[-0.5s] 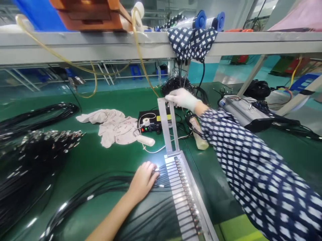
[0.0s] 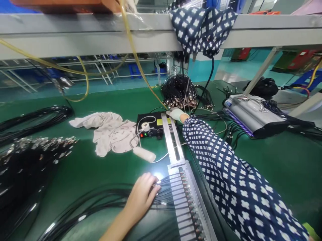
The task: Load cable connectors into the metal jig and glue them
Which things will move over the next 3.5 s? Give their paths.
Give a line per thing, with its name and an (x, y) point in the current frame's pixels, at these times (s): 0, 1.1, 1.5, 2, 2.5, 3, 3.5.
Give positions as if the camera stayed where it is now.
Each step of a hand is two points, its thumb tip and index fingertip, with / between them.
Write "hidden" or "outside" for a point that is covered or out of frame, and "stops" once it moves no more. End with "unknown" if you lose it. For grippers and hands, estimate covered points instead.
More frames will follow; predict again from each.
slotted metal jig with hinged lid: (189, 204) (194, 224) stops
bundle of black cables with connectors: (101, 211) outside outside outside outside outside (84, 230)
left hand: (158, 184)/(158, 185) (139, 201)/(130, 208) (131, 198)/(119, 211) outside outside outside (133, 228)/(125, 214)
right hand: (165, 113)/(167, 112) (189, 171)/(185, 165) stops

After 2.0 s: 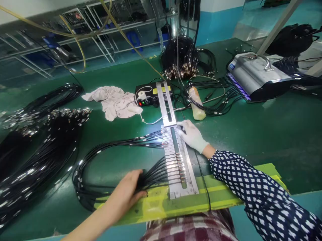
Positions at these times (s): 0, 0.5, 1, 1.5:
bundle of black cables with connectors: (116, 169) (117, 169) (112, 167) (105, 158)
left hand: (144, 190)/(144, 174) (150, 179)/(145, 187) (142, 168)/(135, 177) (137, 161)/(131, 155)

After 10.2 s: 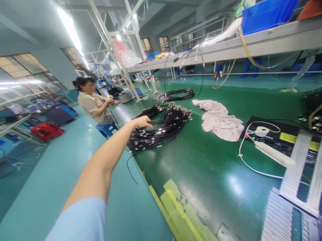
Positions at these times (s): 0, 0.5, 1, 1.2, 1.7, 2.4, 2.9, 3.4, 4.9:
bundle of black cables with connectors: hidden (153, 130) (156, 79) (164, 158) (179, 228) outside outside outside (193, 227)
left hand: (154, 128)/(152, 127) (159, 129)/(155, 125) (159, 75)/(149, 78) (192, 173)/(174, 169) outside outside/(275, 215) unknown

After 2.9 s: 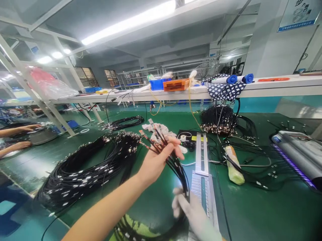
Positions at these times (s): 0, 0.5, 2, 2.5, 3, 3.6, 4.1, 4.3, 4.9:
bundle of black cables with connectors: (169, 211) (171, 216) outside outside (130, 211) (148, 190) (152, 189) (154, 187) (157, 185)
left hand: (176, 146)/(179, 144) (175, 144)/(173, 135) (121, 171)/(117, 169) (133, 163)/(130, 168) (165, 176)/(157, 173) (182, 190)/(177, 198) (178, 186)/(172, 191) (176, 179)/(174, 184) (190, 185)/(194, 186)
right hand: (177, 192)/(174, 191) (182, 194)/(176, 200) unknown

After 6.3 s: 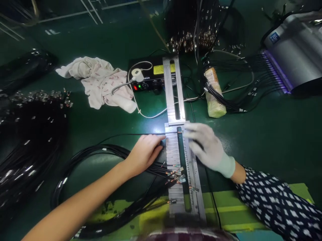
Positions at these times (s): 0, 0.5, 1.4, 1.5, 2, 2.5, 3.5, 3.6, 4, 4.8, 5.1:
bundle of black cables with connectors: (103, 184) (99, 185) (110, 169) (108, 173) (106, 185) (109, 179) (109, 177) (107, 180) (109, 178) (110, 180) (108, 185)
left hand: (161, 146)/(166, 139) (160, 141)/(162, 142) (162, 139)/(171, 136) (160, 140)/(169, 135) (160, 165)/(160, 168) (163, 139)/(169, 139) (158, 145)/(168, 139) (162, 152)/(167, 143) (161, 147)/(171, 143) (161, 149)/(171, 142) (159, 168)/(159, 170)
right hand: (190, 141)/(182, 136) (198, 150)/(189, 147) (198, 131)/(192, 131) (197, 130)/(191, 130) (198, 139)/(192, 138) (197, 138)/(192, 137) (197, 137)/(192, 137) (197, 137)/(192, 137) (197, 137)/(191, 137) (197, 137)/(192, 137) (199, 145)/(193, 144)

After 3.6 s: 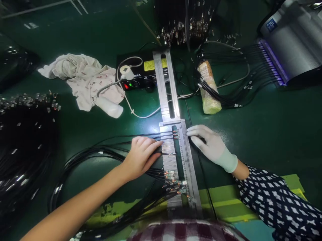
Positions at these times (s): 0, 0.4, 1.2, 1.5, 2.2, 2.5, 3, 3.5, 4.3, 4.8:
bundle of black cables with connectors: (101, 187) (102, 186) (104, 187) (103, 191) (107, 187) (108, 185) (106, 190) (103, 193) (103, 197) (106, 192)
left hand: (157, 152)/(162, 143) (156, 148)/(166, 143) (156, 150)/(166, 142) (155, 170)/(155, 171) (163, 151)/(171, 147) (163, 149)/(172, 144) (157, 153)/(167, 146) (171, 151)/(180, 143) (158, 169)/(161, 171) (161, 153)/(169, 150)
right hand: (192, 136)/(187, 136) (192, 136)/(186, 136) (192, 136)/(187, 136) (194, 144)/(188, 142) (194, 142)/(188, 141) (194, 142)/(188, 141) (194, 143)/(188, 142) (195, 147)/(189, 145) stops

